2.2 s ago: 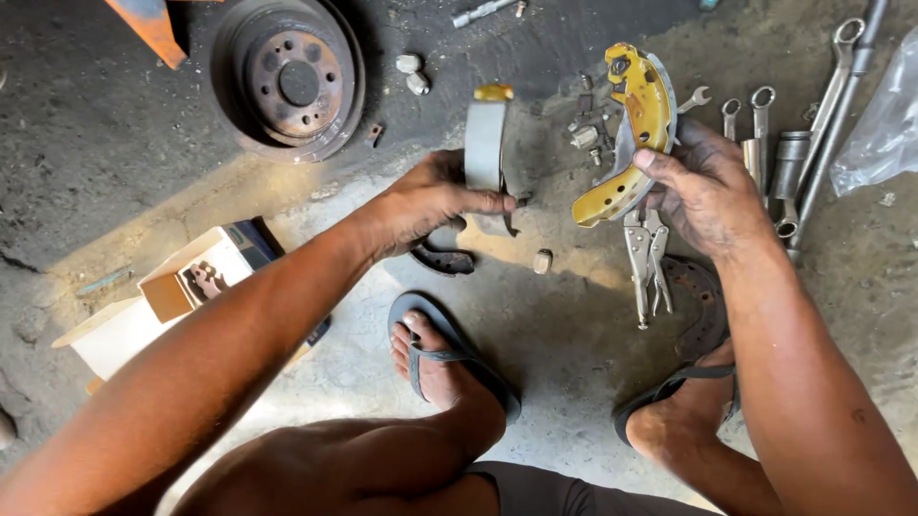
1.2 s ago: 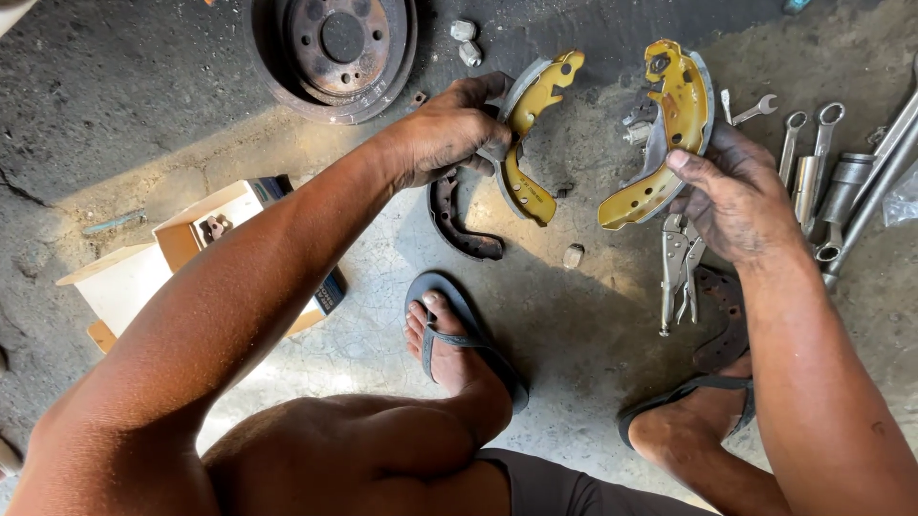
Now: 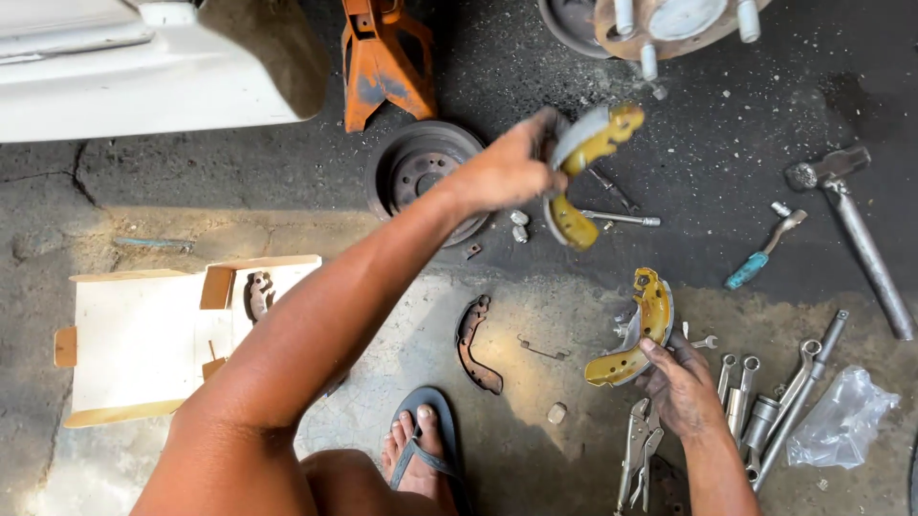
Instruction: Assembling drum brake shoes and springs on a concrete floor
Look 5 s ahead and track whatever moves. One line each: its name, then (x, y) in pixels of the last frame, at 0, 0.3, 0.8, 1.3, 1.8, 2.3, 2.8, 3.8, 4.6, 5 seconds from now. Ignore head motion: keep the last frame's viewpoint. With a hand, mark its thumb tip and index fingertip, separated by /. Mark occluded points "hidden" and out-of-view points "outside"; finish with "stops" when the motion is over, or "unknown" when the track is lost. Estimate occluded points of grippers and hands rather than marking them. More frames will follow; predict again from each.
yellow brake shoe: (565, 172) (549, 144) (556, 206) (538, 287) (506, 328) (511, 326) (495, 334) (504, 376) stops
yellow brake shoe with lever arm: (650, 330) (632, 329) (651, 320) (664, 328) (651, 343) (662, 385) stops
dark threaded adjuster strut: hidden hidden hidden hidden hidden hidden (685, 315) (595, 260) (625, 344) (630, 349)
thin wire return spring: (542, 350) (542, 350) (542, 350) (542, 350) (542, 350) (540, 369) (554, 383) stops
left hand: (557, 191)/(571, 155) (542, 156)/(546, 104) (545, 217)/(562, 196) (544, 300)/(543, 284) (509, 324)/(502, 311) (515, 329)/(508, 308) (501, 325)/(486, 308) (544, 277)/(540, 239) (606, 345)/(594, 347) (615, 353)/(611, 356)
right hand: (645, 347)/(644, 333) (633, 346)/(628, 330) (650, 340)/(649, 321) (647, 332)/(651, 322) (615, 375)/(629, 369) (556, 383)/(553, 375) (672, 314)/(673, 308) (611, 269)/(615, 256) (629, 360)/(627, 327) (649, 361)/(642, 327)

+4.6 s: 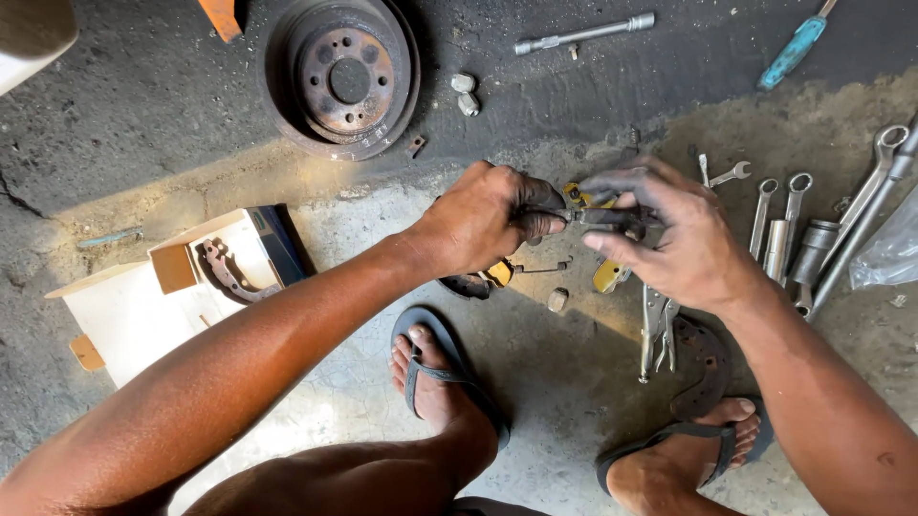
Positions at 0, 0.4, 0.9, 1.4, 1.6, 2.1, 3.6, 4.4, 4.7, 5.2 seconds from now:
dark threaded adjuster strut: (588, 216) (593, 223) (599, 233) (610, 237) (602, 237) (601, 236) (598, 240) (592, 230) stops
left hand: (563, 225)/(550, 231) (571, 234)/(571, 237) (578, 240)/(562, 253) (581, 243)/(573, 253) (582, 243)/(571, 257) (574, 244)/(577, 254) (561, 254)/(573, 245) (574, 235)/(538, 248) (569, 234)/(553, 250) (568, 235)/(573, 240)
right hand: (594, 237)/(588, 193) (620, 232)/(606, 188) (616, 249)/(611, 200) (625, 276)/(611, 209) (627, 254)/(628, 218) (630, 247)/(641, 245) (593, 271)/(599, 210) (608, 236)/(598, 232) (612, 235)/(622, 243) (615, 224)/(612, 240)

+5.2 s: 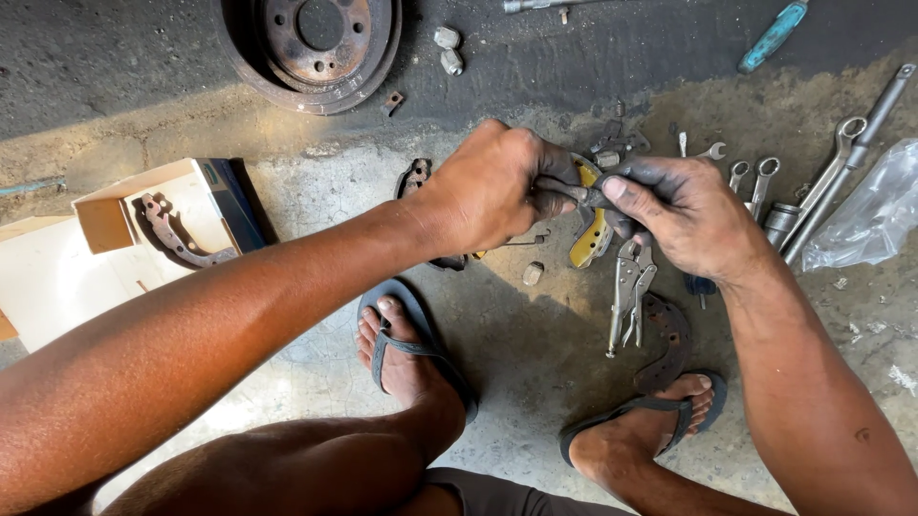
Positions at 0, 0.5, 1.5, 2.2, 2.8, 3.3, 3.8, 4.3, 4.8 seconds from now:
dark threaded adjuster strut: (592, 196) (602, 187) (612, 178) (615, 181) (627, 177) (620, 186) stops
left hand: (562, 200)/(567, 205) (585, 205)/(591, 167) (603, 131)/(562, 196) (604, 171)/(571, 197) (617, 176)/(586, 181) (607, 188)/(579, 188) (588, 198)/(594, 174) (587, 197)/(589, 175) (598, 194)/(592, 178)
right hand: (608, 191)/(603, 209) (621, 176)/(621, 212) (640, 168)/(636, 196) (638, 173)/(632, 190) (650, 169)/(640, 186) (632, 204)/(629, 175) (628, 215)/(640, 174) (637, 205)/(639, 172) (644, 212)/(633, 180)

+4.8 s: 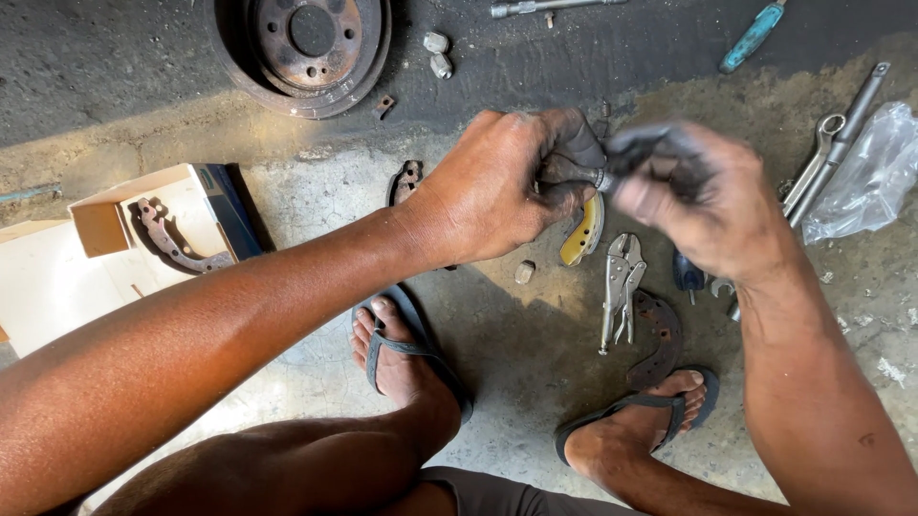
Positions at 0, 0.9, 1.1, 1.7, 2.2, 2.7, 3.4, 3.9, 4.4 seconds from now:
yellow brake shoe with lever arm: (590, 222) (590, 222) (590, 222) (590, 222) (590, 222) (590, 222) (579, 198) (589, 187) (593, 186)
dark threaded adjuster strut: (604, 181) (618, 158) (612, 155) (594, 149) (587, 152) (518, 170) (533, 186) (539, 171) (543, 171)
left hand: (579, 188)/(573, 172) (600, 170)/(583, 156) (594, 170)/(573, 159) (564, 161)/(571, 141) (563, 169)/(550, 150) (486, 181)/(475, 182) (501, 198)/(503, 199) (508, 182)/(501, 183) (523, 181)/(508, 173)
right hand: (625, 206)/(615, 175) (624, 181)/(633, 162) (646, 161)/(641, 188) (692, 127)/(656, 133) (629, 158)/(637, 133) (589, 167)/(609, 125) (598, 179)/(604, 157) (612, 169)/(621, 154) (616, 171)/(619, 152)

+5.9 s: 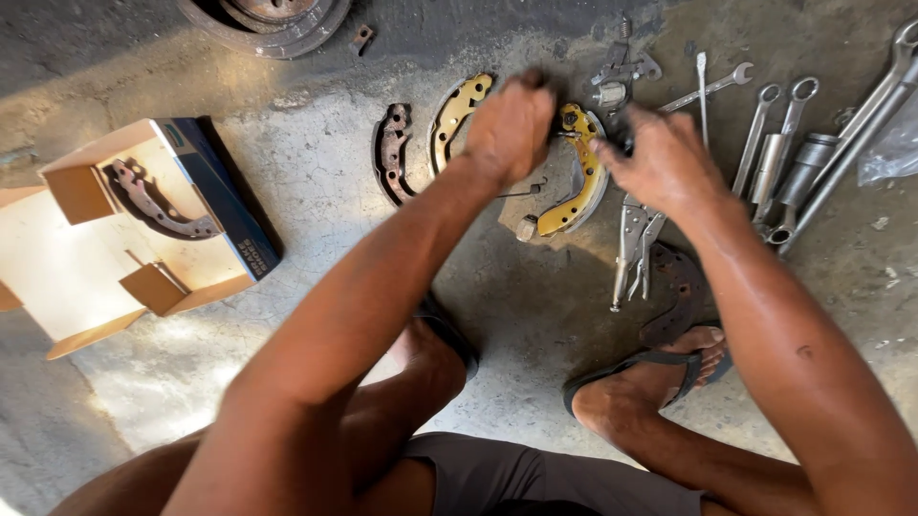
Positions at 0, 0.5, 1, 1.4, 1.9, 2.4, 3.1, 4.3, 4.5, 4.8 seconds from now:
yellow brake shoe: (443, 132) (443, 132) (450, 133) (460, 148) (463, 154) (480, 161) (478, 162) (472, 163) stops
yellow brake shoe with lever arm: (591, 169) (589, 178) (548, 208) (540, 205) (545, 203) (540, 199) (577, 156) stops
dark threaded adjuster strut: (556, 132) (526, 130) (508, 125) (514, 130) (516, 130) (518, 129) (540, 128) stops
left hand: (519, 135)/(535, 117) (354, 59)/(357, 41) (444, 168)/(461, 79) (473, 169)/(473, 101) (466, 158)/(478, 98) (476, 168)/(479, 119) (473, 134)/(470, 103) (464, 143)/(466, 123) stops
right hand: (595, 150)/(623, 113) (563, 102)/(584, 91) (530, 144)/(533, 116) (525, 139)/(533, 113) (526, 141)/(533, 116) (526, 138)/(532, 115) (538, 194)/(552, 164) (554, 124)/(549, 103) (553, 122)/(549, 100) (553, 121)/(558, 99)

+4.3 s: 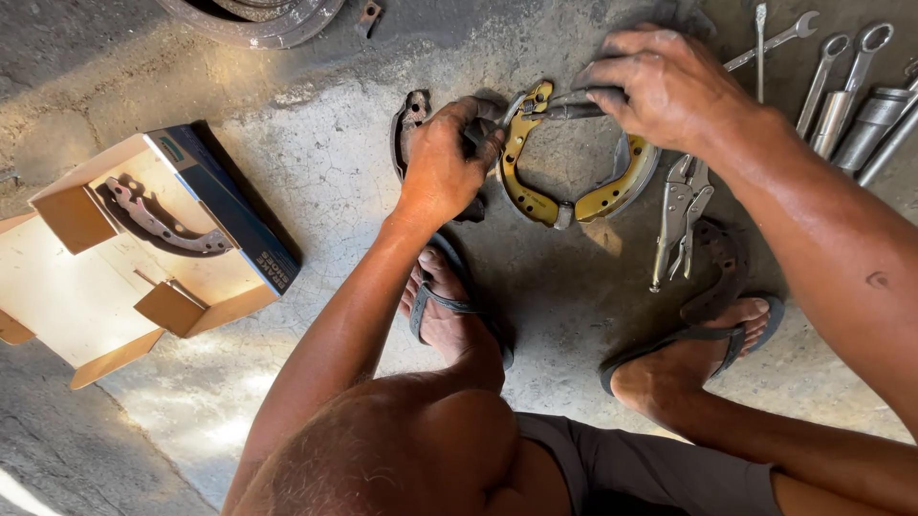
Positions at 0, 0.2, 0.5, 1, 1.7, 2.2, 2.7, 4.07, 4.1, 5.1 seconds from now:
yellow brake shoe: (511, 158) (510, 158) (509, 156) (533, 201) stops
flat grey adjuster lever: (678, 26) (678, 26) (678, 26) (678, 26) (708, 0) (773, 15) (625, 95) (575, 88) (575, 89) (557, 93)
left hand: (501, 136)/(500, 113) (499, 137)/(501, 113) (494, 135)/(499, 114) (483, 126)/(482, 109) (476, 122)/(481, 110) (474, 121)/(479, 107) (573, 128)/(565, 99) (563, 148)/(570, 125) (563, 146)/(570, 125) (554, 140)/(551, 135)
right hand: (596, 104)/(587, 80) (594, 102)/(587, 76) (596, 102)/(598, 75) outside outside/(772, 1) (804, 7)/outside (649, 101)/(648, 108) (600, 99)/(606, 84) (601, 98)/(606, 80) (577, 111)/(586, 109)

